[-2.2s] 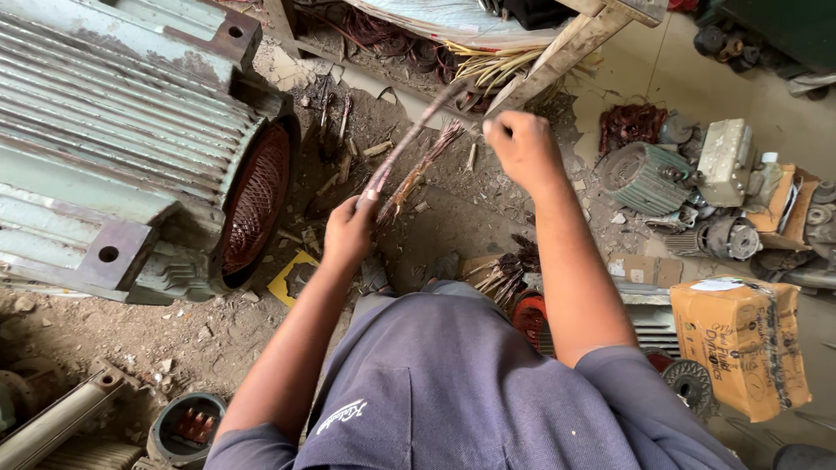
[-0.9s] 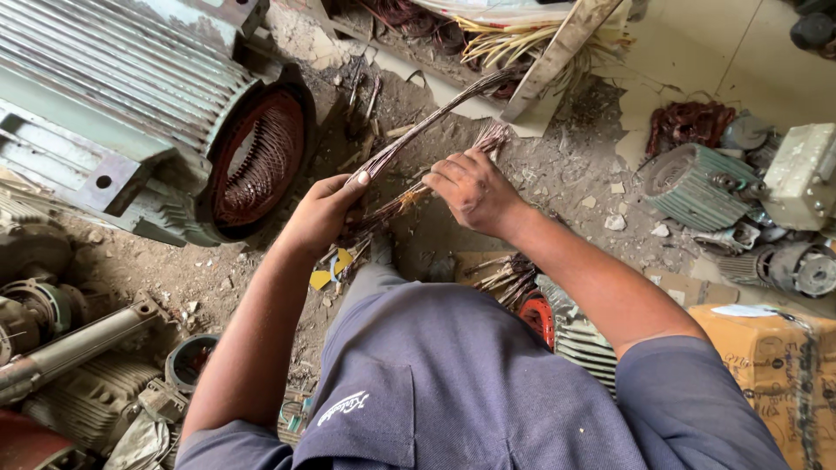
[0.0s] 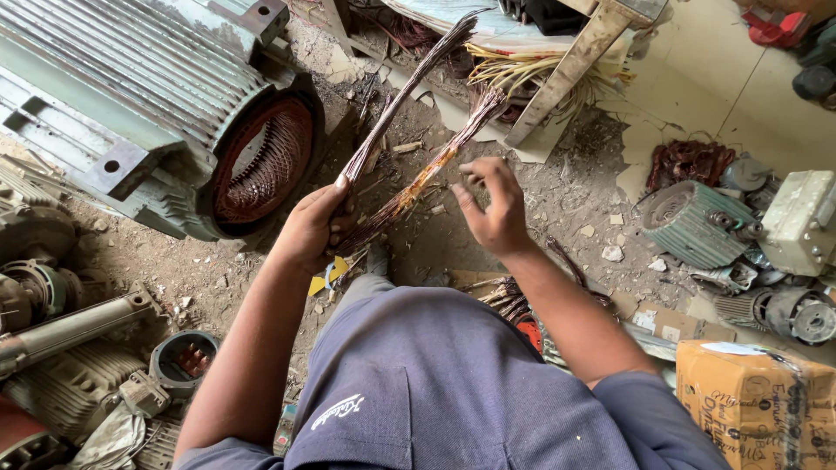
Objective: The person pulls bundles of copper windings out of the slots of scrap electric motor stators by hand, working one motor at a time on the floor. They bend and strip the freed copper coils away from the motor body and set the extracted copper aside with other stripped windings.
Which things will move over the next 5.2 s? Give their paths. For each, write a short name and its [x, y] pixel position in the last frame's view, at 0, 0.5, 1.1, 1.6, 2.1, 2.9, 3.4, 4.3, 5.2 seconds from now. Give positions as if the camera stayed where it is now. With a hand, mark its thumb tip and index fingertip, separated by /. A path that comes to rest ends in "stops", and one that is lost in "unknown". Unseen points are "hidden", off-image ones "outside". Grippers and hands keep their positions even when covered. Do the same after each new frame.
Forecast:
U-shaped copper wire bundle: [385, 215] [412, 190] [398, 219] [404, 222] [402, 190] [408, 195] [403, 202] [388, 187] [339, 182]
small insulation paper scrap: hidden hidden [455, 172] [462, 177] [436, 193] hidden hidden hidden hidden
left hand: [341, 180]/[345, 209] [392, 212]/[387, 222] [360, 186]/[369, 207] [353, 182]/[362, 216] [336, 159]/[354, 192] [387, 184]/[387, 203] [353, 158]/[363, 190] [348, 164]/[359, 188] [293, 162]/[304, 183]
right hand: [456, 185]/[465, 172] [457, 154]/[456, 168] [466, 153]/[461, 161] [484, 150]/[472, 149] [443, 181]/[442, 193] [447, 180]/[440, 169] [458, 175]/[446, 175] [401, 176]/[402, 188] [358, 158]/[380, 174]

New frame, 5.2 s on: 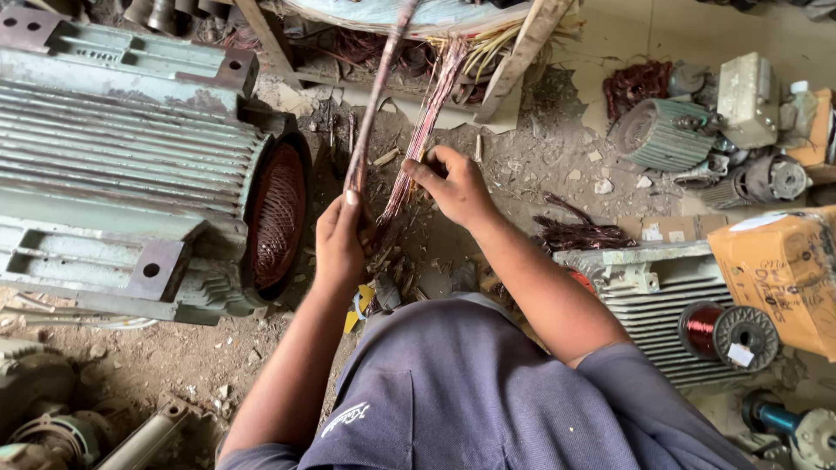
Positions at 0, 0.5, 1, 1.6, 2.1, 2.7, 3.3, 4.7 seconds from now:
U-shaped copper wire bundle: [397, 198] [394, 203] [378, 215] [379, 220] [386, 209] [378, 218] [383, 227] [381, 225]
left hand: [351, 195]/[365, 212] [333, 190]/[348, 217] [314, 186]/[333, 219] [320, 192]/[338, 224] [330, 191]/[350, 217] [319, 187]/[336, 217] [329, 191]/[344, 221] [333, 193]/[348, 218]
right hand: [408, 170]/[426, 179] [430, 173]/[426, 175] [412, 192]/[417, 186] [406, 204]/[406, 197] [410, 191]/[414, 193] [447, 176]/[447, 171] [428, 179]/[412, 165] [430, 164]/[442, 174]

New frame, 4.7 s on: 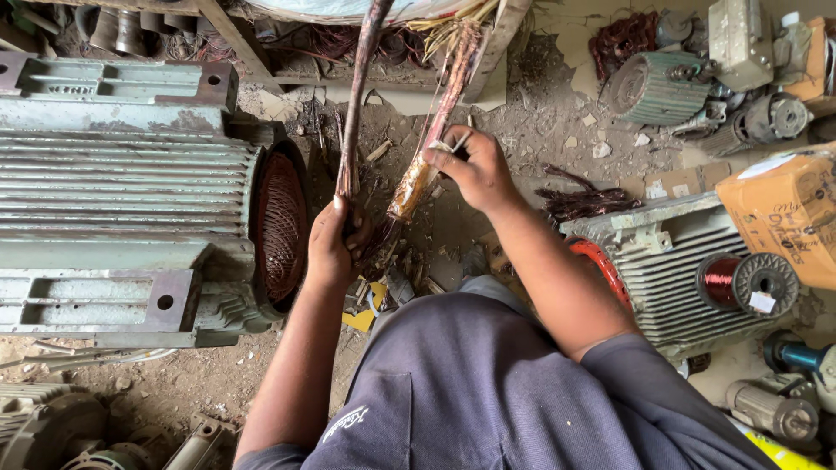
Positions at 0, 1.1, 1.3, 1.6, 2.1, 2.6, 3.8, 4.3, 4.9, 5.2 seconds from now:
U-shaped copper wire bundle: [389, 225] [395, 214] [393, 214] [389, 206] [366, 192] [376, 205] [503, 186] [533, 171] [561, 149] [530, 184]
cream insulation paper sleeve: [411, 187] [415, 160] [415, 159] [412, 160] [450, 166] hidden hidden hidden hidden hidden
left hand: [336, 200]/[355, 223] [345, 189]/[365, 210] [340, 189]/[360, 211] [358, 192]/[371, 206] [307, 180]/[325, 204] [319, 183]/[336, 209] [506, 207]/[492, 194] [526, 161]/[524, 146] [559, 124]/[552, 105] [525, 159]/[516, 149]
right hand: [430, 155]/[443, 164] [421, 160]/[421, 150] [420, 158]/[424, 152] [418, 158]/[426, 161] [441, 161]/[437, 151] [417, 157]/[451, 85] [559, 180]/[546, 167] [561, 185]/[574, 161] [585, 154]/[600, 167] [557, 198]/[571, 200]

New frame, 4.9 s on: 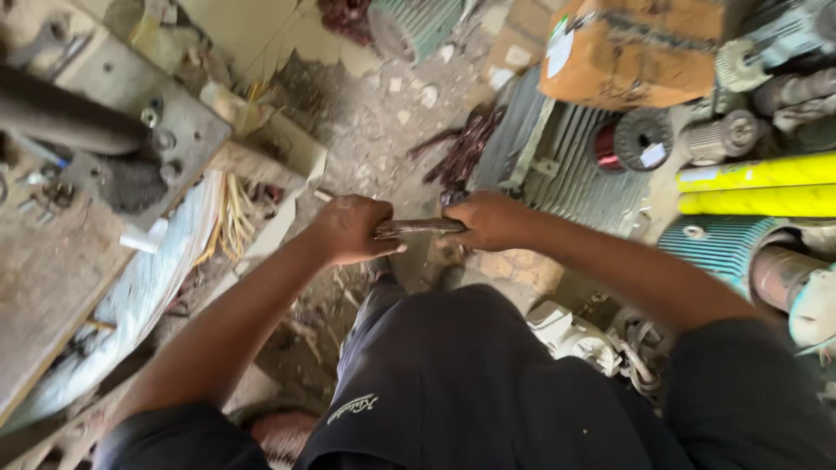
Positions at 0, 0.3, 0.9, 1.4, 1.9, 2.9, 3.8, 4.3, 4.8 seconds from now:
U-shaped copper wire bundle: [418, 227] [424, 246] [423, 222] [465, 174] [461, 184] hidden hidden hidden hidden
U-shaped copper wire bundle: hidden hidden hidden hidden [454, 227] [445, 253] [384, 336] [394, 411] [431, 423]
cream insulation paper sleeve: hidden hidden hidden hidden hidden hidden [379, 309] [376, 398] [414, 413]
left hand: [401, 250]/[378, 233] [405, 266]/[388, 254] [427, 223]/[410, 174] [435, 245]/[424, 229] [418, 282]/[412, 272] [418, 261]/[412, 235] [379, 359]/[322, 358] [392, 413]/[377, 409] [435, 431]/[407, 424]
right hand: [443, 247]/[461, 231] [455, 257]/[464, 240] [440, 248]/[446, 246] [460, 182]/[469, 155] [432, 244]/[457, 234] [472, 281]/[465, 269] [402, 292]/[372, 283] [400, 364]/[379, 385] [432, 384]/[422, 393]

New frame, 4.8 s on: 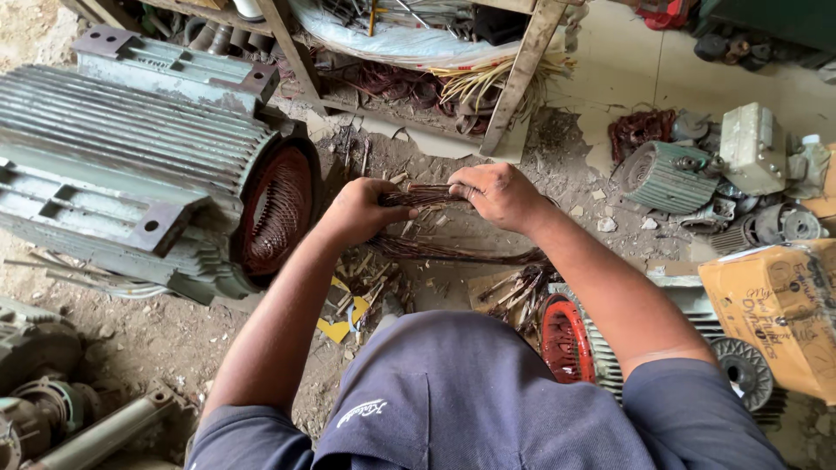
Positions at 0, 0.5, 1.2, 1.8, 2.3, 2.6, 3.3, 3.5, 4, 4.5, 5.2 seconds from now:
U-shaped copper wire bundle: [418, 213] [446, 237] [435, 258] [422, 239] [376, 226] [377, 220] [373, 220] [372, 214] [363, 234] [375, 214] [390, 178]
cream insulation paper sleeve: [426, 191] [450, 215] [440, 233] [426, 221] [382, 204] [381, 200] [416, 209] [425, 180] [422, 151] hidden hidden
left hand: [415, 215]/[401, 204] [435, 243]/[420, 227] [434, 249]/[411, 250] [413, 242]/[393, 243] [355, 214]/[350, 220] [349, 214]/[342, 214] [363, 247]/[350, 226] [352, 256]/[348, 227] [345, 273]/[334, 250] [348, 195]/[342, 207] [356, 139]/[368, 151]
right hand: [458, 192]/[451, 184] [474, 214]/[473, 211] [451, 234]/[445, 231] [444, 222]/[433, 207] [416, 203]/[413, 196] [408, 198]/[408, 192] [433, 213]/[431, 214] [447, 188]/[443, 190] [434, 159]/[444, 130] [407, 214]/[406, 199] [416, 162]/[414, 150]

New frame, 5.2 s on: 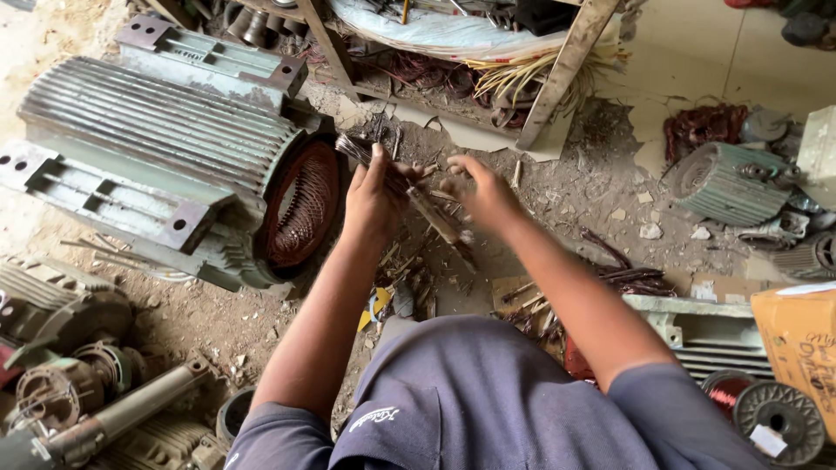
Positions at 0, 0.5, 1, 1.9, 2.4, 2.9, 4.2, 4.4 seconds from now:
U-shaped copper wire bundle: [408, 191] [415, 201] [413, 222] [476, 261] [464, 264] [434, 261] [401, 240] [401, 243]
left hand: [374, 150]/[386, 161] [372, 193]/[386, 194] [369, 209]/[383, 216] [466, 278]/[445, 238] [451, 291]/[439, 272] [432, 295]/[422, 272] [388, 274]/[382, 257] [391, 276]/[391, 263]
right hand: [436, 176]/[435, 161] [455, 241]/[460, 223] [449, 273]/[451, 251] [523, 251]/[516, 240] [506, 245]/[498, 237] [473, 246]/[464, 236] [417, 234]/[410, 232] [410, 234]/[408, 229]

